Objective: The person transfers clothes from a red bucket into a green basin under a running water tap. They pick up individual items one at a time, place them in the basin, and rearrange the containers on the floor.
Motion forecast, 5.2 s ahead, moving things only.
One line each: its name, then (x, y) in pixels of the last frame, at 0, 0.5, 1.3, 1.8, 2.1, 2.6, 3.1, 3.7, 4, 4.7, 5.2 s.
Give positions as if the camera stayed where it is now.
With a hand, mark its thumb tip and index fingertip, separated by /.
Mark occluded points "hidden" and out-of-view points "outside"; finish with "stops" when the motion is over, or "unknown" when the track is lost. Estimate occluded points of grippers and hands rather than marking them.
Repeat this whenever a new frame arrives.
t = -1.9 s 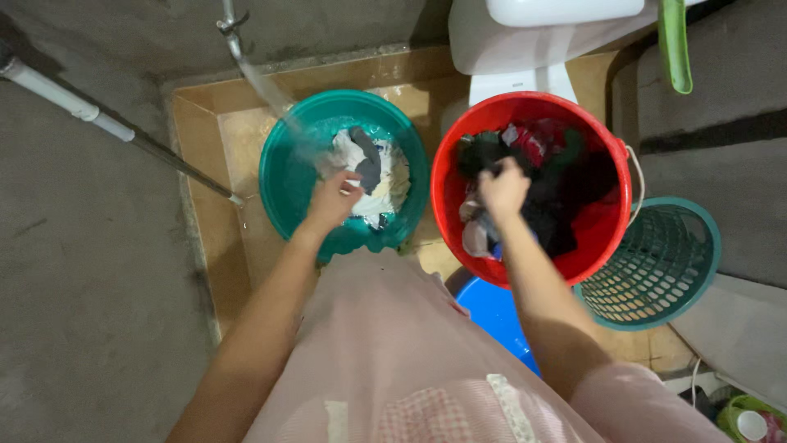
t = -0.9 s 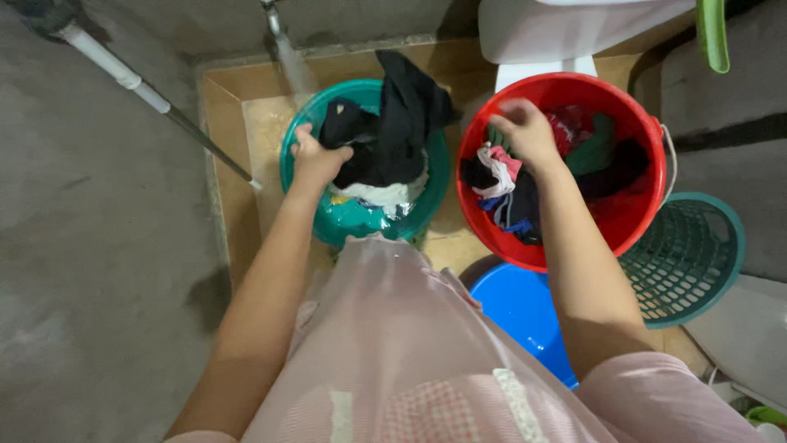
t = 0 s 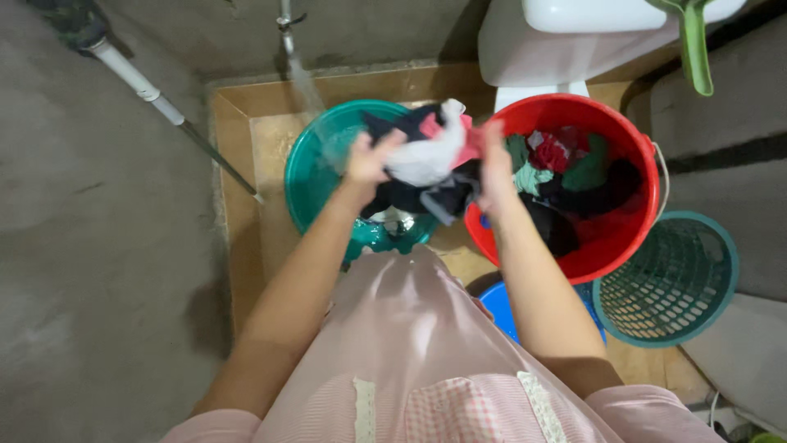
dark garment with pale trim: (424, 166) (369, 164) (371, 144) (397, 165) stops
coral pink cloth: (453, 133) (391, 140) (369, 180) (362, 177) stops
dark green garment: (516, 150) (516, 150) (516, 150) (504, 149) (503, 151) (420, 143) (352, 126) (340, 121) (365, 108) stops
red patterned garment: (550, 151) (550, 151) (550, 151) (550, 151) (550, 151) (411, 203) (349, 196) (325, 172) (337, 144) (324, 165) (324, 165)
bright green garment: (588, 165) (588, 165) (588, 165) (588, 165) (588, 165) (588, 165) (588, 165) (588, 165) (588, 165) (466, 159) (371, 127)
navy blue garment: hidden hidden hidden hidden hidden hidden hidden hidden (602, 186) (535, 178) (379, 190)
left hand: (398, 131)/(389, 127) (308, 147)/(298, 133) (343, 118)/(326, 92) (354, 117)/(336, 96) (348, 193)/(342, 184) (415, 165)/(414, 146) (328, 174)/(332, 176) (298, 149)/(286, 133) (353, 163)/(351, 153) (416, 175)/(409, 158) (294, 126)/(289, 116)
right hand: (490, 125)/(462, 131) (446, 93)/(427, 103) (381, 127)/(382, 100) (507, 139)/(514, 125) (502, 164)/(512, 145) (462, 128)/(446, 138) (381, 105)/(387, 104) (356, 102)/(357, 79) (473, 151)/(481, 144) (477, 162)/(480, 149) (409, 118)/(415, 102)

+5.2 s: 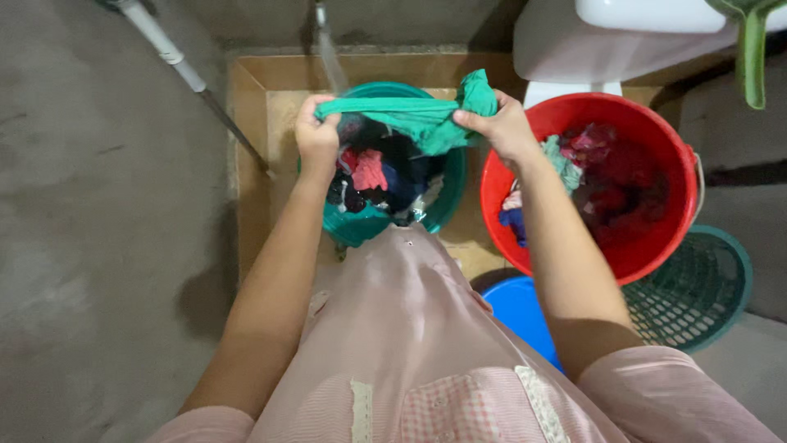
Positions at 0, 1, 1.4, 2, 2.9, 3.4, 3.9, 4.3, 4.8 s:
bright green garment: (418, 119) (402, 143) stops
pink heart-print underwear: (590, 143) (585, 128) (530, 123) (384, 95) (391, 93) stops
mint green garment: (559, 164) (559, 164) (559, 164) (559, 164) (545, 151) (423, 130) (386, 152) (355, 143) (353, 181)
white floral garment: (537, 170) (537, 170) (537, 170) (537, 170) (537, 170) (537, 170) (537, 170) (537, 170) (462, 155)
left hand: (338, 111)/(335, 100) (355, 186)/(340, 184) (380, 190)/(379, 191) (289, 117)/(288, 120) (376, 192)/(376, 188) (304, 136)/(307, 138) (369, 151)/(363, 150) (325, 155)/(323, 154) (371, 203)/(363, 189)
right hand: (458, 114)/(464, 98) (558, 135)/(572, 131) (511, 141)/(518, 137) (499, 67)/(496, 65) (539, 164)/(550, 164) (455, 134)/(456, 139) (425, 149)/(420, 145) (454, 159)/(451, 147) (452, 170)/(464, 163)

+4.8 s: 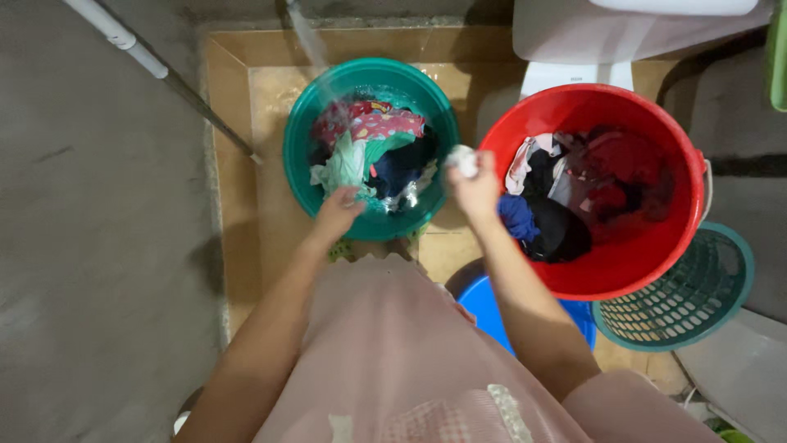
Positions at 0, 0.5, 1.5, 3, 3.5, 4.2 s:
white floral garment: (462, 161) (384, 138) (365, 129) stops
royal blue garment: (518, 218) hidden hidden (517, 170) (523, 161) (411, 163)
left hand: (364, 203)/(356, 187) (322, 141)/(319, 128) (292, 126)/(289, 136) (336, 203)/(337, 200) (313, 216)/(315, 216) (353, 216)/(336, 183)
right hand: (452, 169)/(465, 161) (441, 119)/(453, 125) (443, 89)/(441, 98) (500, 192)/(528, 178) (500, 165)/(533, 156) (406, 163)/(401, 159)

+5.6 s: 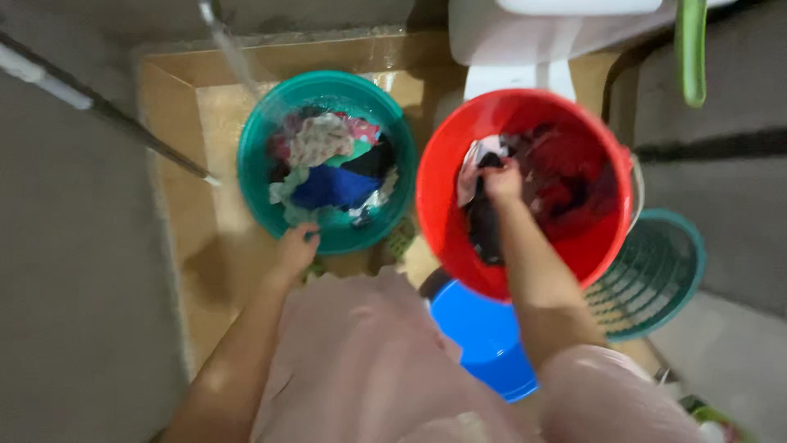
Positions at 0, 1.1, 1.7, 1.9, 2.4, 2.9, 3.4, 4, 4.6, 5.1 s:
narrow black garment: (491, 170) (299, 126) (293, 153) (293, 153) hidden hidden hidden hidden hidden hidden
black underwear: (484, 228) (484, 228) (453, 236) (343, 224) (316, 167) (331, 147) (331, 147) (331, 147) (331, 147) hidden
grey and pale pink garment: (475, 162) (466, 160) (467, 171) (467, 171) (467, 171) (449, 176) (270, 157) (248, 160) stops
white underwear: hidden hidden hidden (495, 227) (495, 227) (495, 227) (480, 218) (462, 207) (352, 176) (270, 139)
left hand: (315, 237)/(314, 228) (306, 150)/(319, 120) (277, 202)/(283, 190) (304, 210)/(307, 201) (289, 178)/(289, 170) (321, 227)/(325, 223) (281, 151)/(263, 117) (288, 183)/(269, 168) (331, 172)/(333, 166) (179, 123)/(190, 121)
right hand: (484, 164)/(501, 151) (451, 170)/(469, 154) (465, 230)/(490, 226) (383, 207)/(387, 196) (427, 167)/(441, 152) (436, 186)/(438, 179) (355, 124)/(358, 129) (453, 207)/(462, 199) (371, 180)/(384, 186) (347, 110)/(349, 124)

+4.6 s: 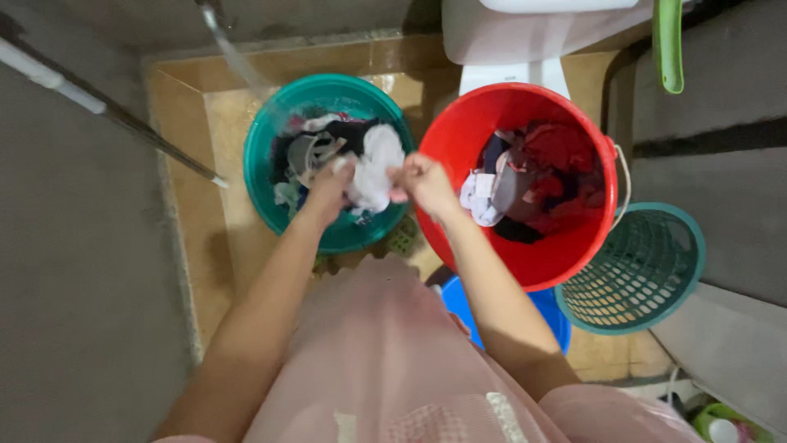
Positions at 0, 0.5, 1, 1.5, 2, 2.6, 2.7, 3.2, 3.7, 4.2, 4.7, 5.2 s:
white underwear: (375, 166) (299, 132) (309, 136) (296, 153) (296, 153) (296, 153) (296, 153) (296, 153) (296, 153) (296, 153) hidden hidden
pink plaid garment: hidden (473, 137) (486, 123) (456, 133) (319, 126) (210, 146) (179, 143) (185, 144) (293, 155) stops
blue and red garment: hidden hidden hidden (487, 192) (487, 192) (487, 192) (476, 194) (439, 198) (306, 114) (322, 106) (333, 133) (333, 133)
grey underwear with white trim: (509, 190) (509, 190) (509, 190) (509, 190) (509, 190) (509, 190) (509, 190) (509, 190) (509, 190) (509, 190) (467, 183) (329, 112)
left hand: (351, 165)/(351, 161) (205, 124)/(215, 121) (307, 114)/(307, 109) (326, 182)/(329, 178) (260, 134)/(271, 140) (70, 134)/(84, 126) (62, 150)/(72, 140) (163, 129)/(166, 124) (280, 148)/(262, 121) (217, 128)/(208, 121) (309, 221)/(309, 217) (288, 126)/(292, 122)
right hand: (391, 171)/(403, 176) (369, 103)/(371, 117) (484, 117)/(484, 124) (446, 147)/(447, 154) (393, 104)/(396, 110) (402, 168)/(404, 156) (447, 195)/(471, 191) (430, 201)/(437, 198) (356, 95)/(361, 93) (415, 99)/(418, 90) (453, 190)/(473, 193) (383, 124)/(398, 119)

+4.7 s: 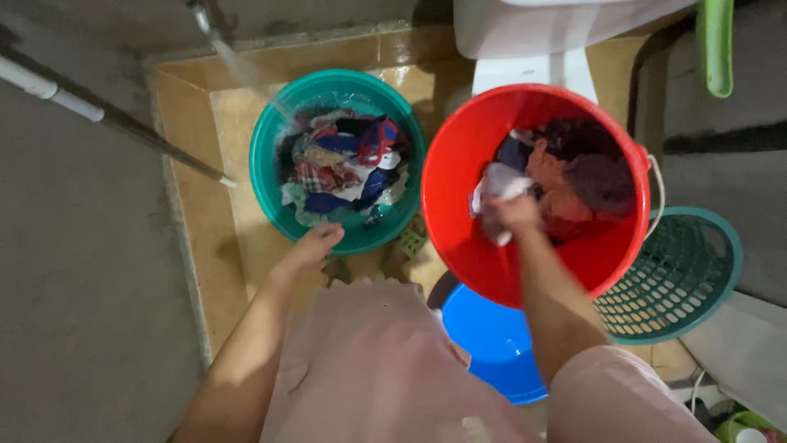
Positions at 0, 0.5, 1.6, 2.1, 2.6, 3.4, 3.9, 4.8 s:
grey underwear with white trim: (503, 194) (362, 121) (334, 111) stops
light blue garment: hidden hidden (377, 182) (329, 174) (358, 193) stops
beige underwear: hidden hidden (545, 214) (545, 214) (552, 211) (342, 195) (262, 221) (320, 192)
beige lace underwear: hidden hidden (530, 181) (530, 181) (530, 181) (530, 181) (530, 181) (352, 194)
left hand: (342, 233)/(340, 228) (324, 141)/(327, 134) (336, 185)/(329, 179) (282, 173)/(258, 169) (373, 212)/(376, 209) (308, 172)/(301, 175) (313, 202)/(310, 196) (349, 213)/(353, 199)
right hand: (488, 202)/(508, 204) (420, 136)/(434, 129) (406, 184)/(409, 182) (390, 184)/(401, 178) (535, 207)/(548, 210) (402, 184)/(404, 181) (432, 188)/(444, 184) (387, 205)/(387, 198)

